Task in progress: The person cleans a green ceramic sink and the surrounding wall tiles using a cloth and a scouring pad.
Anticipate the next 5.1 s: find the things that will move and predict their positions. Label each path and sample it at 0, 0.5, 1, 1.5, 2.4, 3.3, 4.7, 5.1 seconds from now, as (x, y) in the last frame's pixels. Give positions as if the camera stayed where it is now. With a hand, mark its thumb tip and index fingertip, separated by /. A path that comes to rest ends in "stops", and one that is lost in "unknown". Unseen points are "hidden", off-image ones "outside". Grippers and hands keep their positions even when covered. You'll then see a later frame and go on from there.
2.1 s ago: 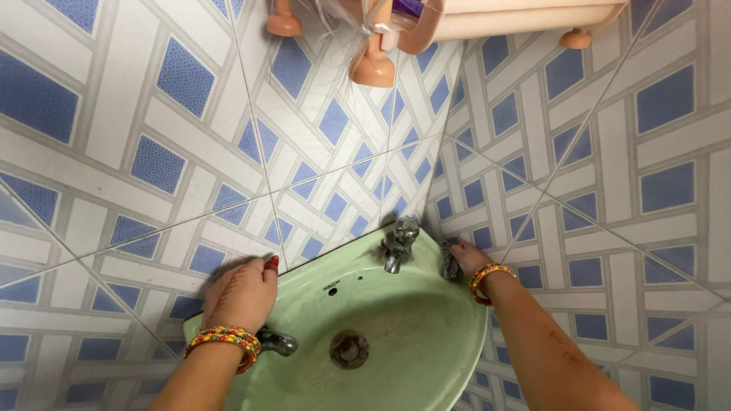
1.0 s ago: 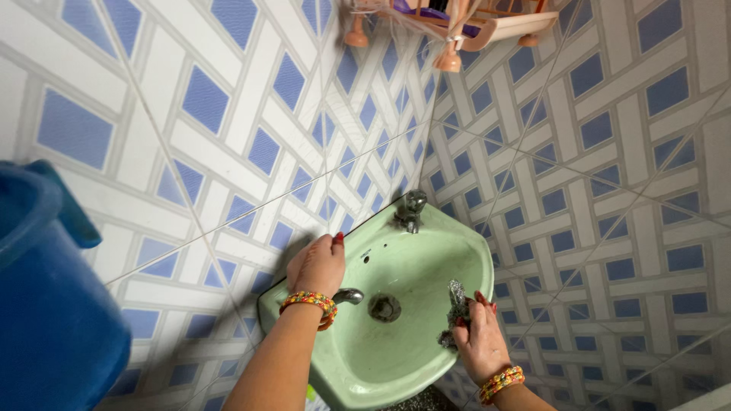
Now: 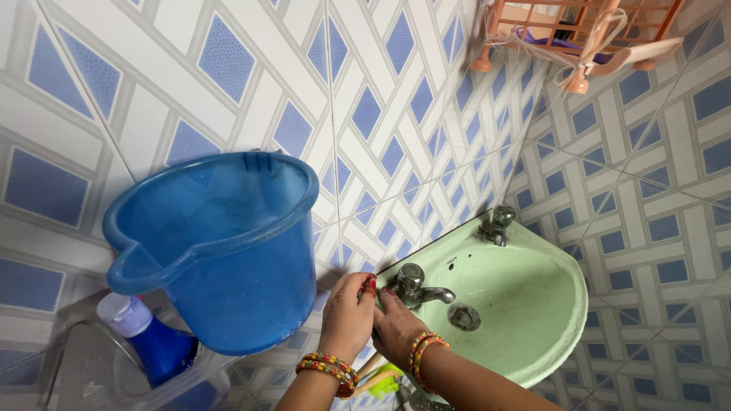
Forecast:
steel scouring pad with neon green cloth: (423, 340) (423, 329) (449, 233) (398, 272) (424, 277) (432, 279) (502, 202) (498, 227)
left hand: (370, 281)/(370, 278) (378, 282)/(375, 265) (373, 207)/(364, 160) (375, 212)/(369, 173) (374, 212)/(367, 173) (375, 213)/(370, 174) (436, 270)/(425, 275) (433, 265)/(422, 272)
right hand: (377, 338)/(367, 298) (431, 355)/(431, 318) (441, 237)/(447, 228) (391, 266)/(383, 261) (430, 295)/(431, 267) (430, 273)/(439, 264) (504, 223)/(499, 205) (491, 204)/(491, 204)

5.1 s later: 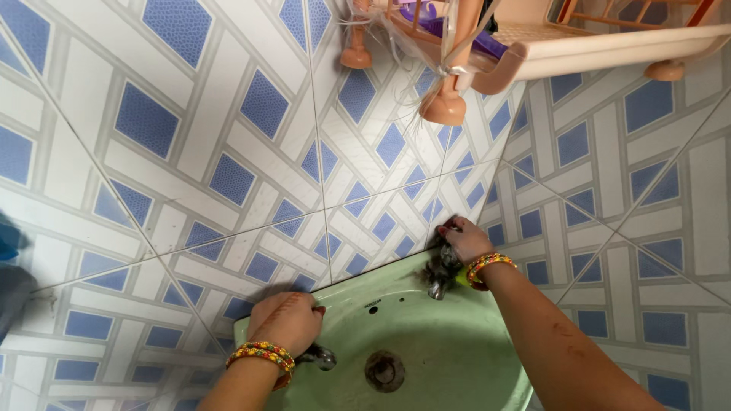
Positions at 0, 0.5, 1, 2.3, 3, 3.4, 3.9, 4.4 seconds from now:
steel scouring pad with neon green cloth: (450, 260) (451, 259) (453, 261) (434, 214) (391, 126) (216, 213) (361, 268) (393, 327)
left hand: (319, 311)/(310, 315) (314, 307)/(307, 313) (317, 305)/(309, 311) (320, 307)/(311, 310) (325, 308)/(313, 312) (319, 304)/(314, 304) (320, 311)/(312, 320) (305, 293)/(299, 304)
right hand: (444, 232)/(448, 230) (462, 282)/(455, 264) (460, 283)/(458, 271) (463, 172)/(479, 186) (369, 159)/(386, 109) (193, 258)/(165, 221) (352, 298)/(324, 282) (398, 340)/(387, 316)

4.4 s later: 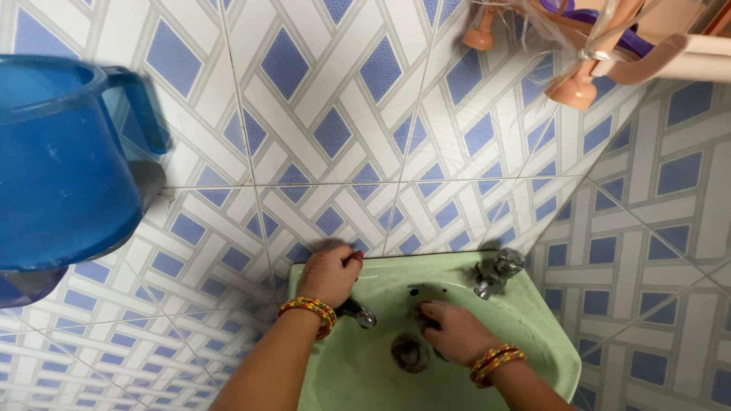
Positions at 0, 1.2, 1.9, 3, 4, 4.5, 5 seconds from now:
steel scouring pad with neon green cloth: (427, 316) (424, 380) stops
left hand: (361, 256)/(352, 264) (360, 263)/(350, 268) (443, 321)/(438, 325) (462, 296)/(461, 286) (399, 183)/(405, 144) (385, 185)/(399, 141) (378, 166)/(393, 114)
right hand: (431, 328)/(425, 304) (468, 308)/(463, 305) (445, 325)/(452, 325) (517, 291)/(510, 284) (459, 90)/(503, 73) (500, 202)/(507, 221) (334, 191)/(336, 157)

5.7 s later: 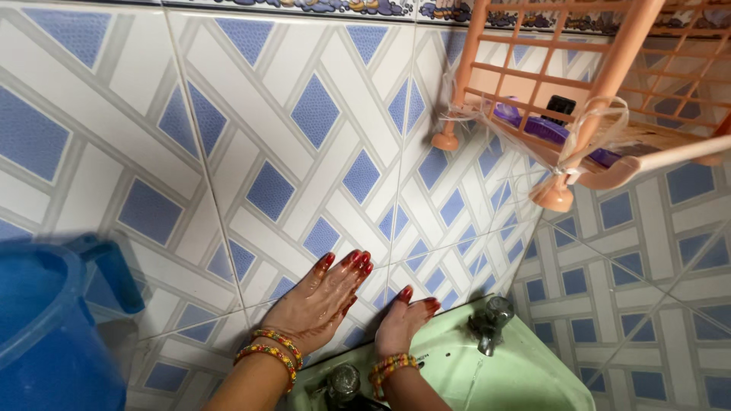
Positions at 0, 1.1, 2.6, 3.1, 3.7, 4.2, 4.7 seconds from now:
left hand: (345, 307)/(365, 267) outside/(335, 372) (362, 401)/(352, 377) (369, 402)/(363, 371) (362, 348)/(367, 364) (358, 395)/(360, 352) (317, 351)/(328, 313)
right hand: (407, 291)/(431, 295) (449, 343)/(440, 338) outside (472, 390)/(463, 396) (427, 348)/(410, 349) (502, 361)/(493, 351) (351, 303)/(340, 310)

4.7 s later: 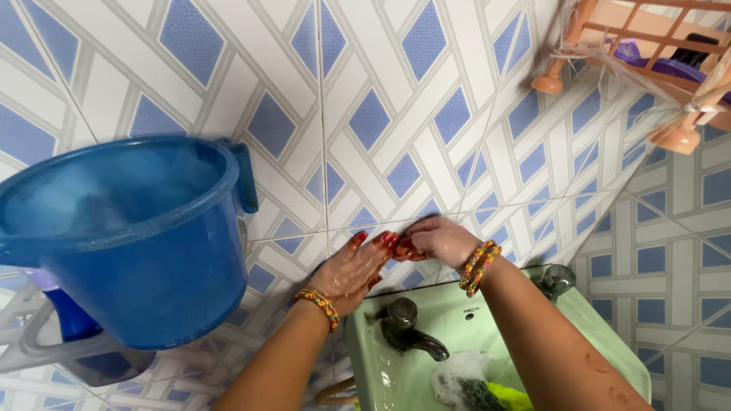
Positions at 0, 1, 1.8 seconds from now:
left hand: (373, 277)/(387, 246) (402, 267)/(430, 244) (411, 269)/(437, 251)
right hand: (412, 240)/(399, 245) (508, 270)/(486, 260) (543, 331)/(540, 320)

